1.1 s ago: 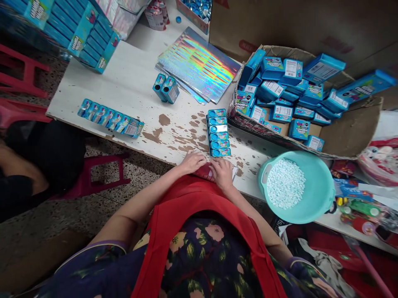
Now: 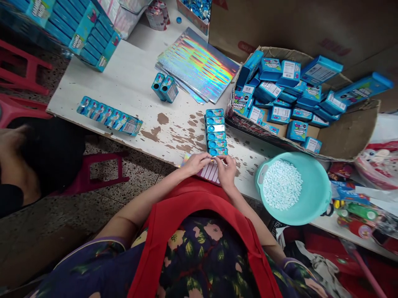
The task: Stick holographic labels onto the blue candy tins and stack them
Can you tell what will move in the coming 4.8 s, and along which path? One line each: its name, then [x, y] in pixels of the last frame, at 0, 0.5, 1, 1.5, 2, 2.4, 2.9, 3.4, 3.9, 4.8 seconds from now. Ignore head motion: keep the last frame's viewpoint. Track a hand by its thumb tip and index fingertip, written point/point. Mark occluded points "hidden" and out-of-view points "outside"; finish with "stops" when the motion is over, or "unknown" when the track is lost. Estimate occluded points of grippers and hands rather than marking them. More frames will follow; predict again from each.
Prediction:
left hand: [211, 160]/[211, 162] [212, 153]/[212, 151] [213, 154]/[211, 152] [201, 162]/[201, 164] [200, 160]/[202, 161] [201, 161]/[200, 164] [201, 158]/[200, 162] [210, 158]/[210, 160] [208, 143]/[209, 141] [197, 157]/[195, 160]

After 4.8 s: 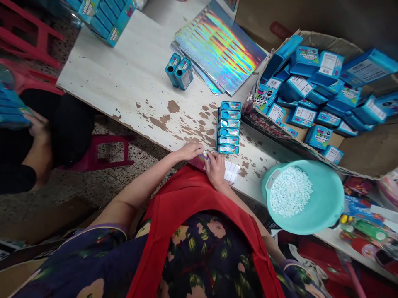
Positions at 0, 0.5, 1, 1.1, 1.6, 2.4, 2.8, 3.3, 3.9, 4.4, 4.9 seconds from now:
left hand: [204, 151]/[201, 154] [204, 151]/[200, 156] [204, 148]/[203, 151] [207, 147]/[207, 148] [219, 133]/[222, 130] [200, 153]/[200, 152] [201, 149]/[199, 151] [202, 144]/[202, 147] [220, 127]/[220, 124] [215, 129]/[215, 127] [197, 148]/[197, 149]
right hand: [206, 159]/[206, 152] [207, 159]/[206, 152] [208, 164]/[207, 164] [213, 161]/[212, 162] [231, 133]/[231, 135] [217, 153]/[218, 148] [203, 156]/[202, 149] [206, 157]/[205, 158] [231, 126]/[231, 128] [239, 121]/[242, 119] [201, 154]/[199, 148]

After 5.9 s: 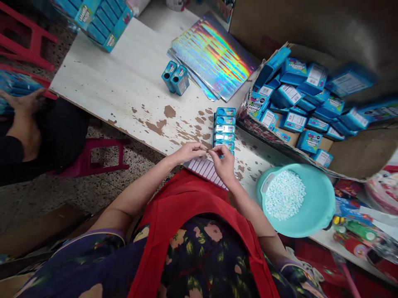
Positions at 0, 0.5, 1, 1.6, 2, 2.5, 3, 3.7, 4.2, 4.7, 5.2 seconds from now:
row of blue candy tins: [225, 131] [225, 131] [225, 131] [225, 131] [225, 131] [225, 131] [225, 131] [223, 132] [188, 130] [123, 94] [123, 94]
left hand: [204, 148]/[204, 151] [215, 119]/[215, 116] [207, 134]/[206, 133] [190, 152]/[189, 155] [192, 151]/[192, 153] [202, 144]/[202, 146] [213, 113]/[215, 109] [210, 122]/[208, 123] [188, 136]/[184, 130] [148, 121]/[145, 118] [200, 157]/[200, 160]
right hand: [210, 150]/[211, 152] [228, 119]/[227, 120] [234, 118]/[234, 114] [193, 157]/[191, 150] [193, 158]/[192, 158] [210, 138]/[210, 140] [228, 110]/[226, 111] [232, 124]/[236, 119] [200, 142]/[199, 136] [207, 129]/[208, 128] [222, 174]/[220, 165]

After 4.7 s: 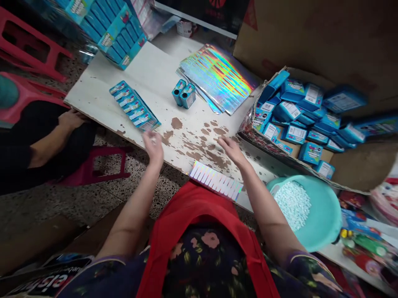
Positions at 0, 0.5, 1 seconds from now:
strip of holographic labels: [216, 181] [216, 181] [209, 190]
left hand: [158, 132]/[155, 129] [208, 168]/[207, 171] [207, 192]/[200, 194]
right hand: [215, 141]/[214, 140] [229, 185]/[226, 175] [215, 202]/[210, 201]

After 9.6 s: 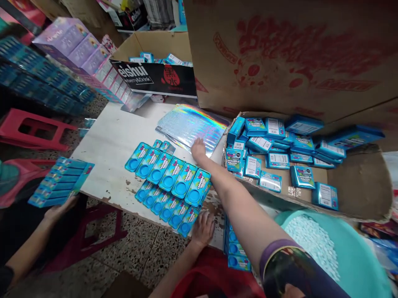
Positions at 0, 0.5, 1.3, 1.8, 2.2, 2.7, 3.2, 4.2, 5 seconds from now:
large holographic label sheet: [193, 128] [196, 143] [207, 195] [268, 226] [274, 257] outside outside outside outside
left hand: [212, 223]/[214, 215] [213, 222]/[214, 215] [216, 246]/[210, 227] [251, 281]/[234, 256] [219, 270]/[217, 246] [211, 211]/[207, 195] [216, 205]/[217, 199] unknown

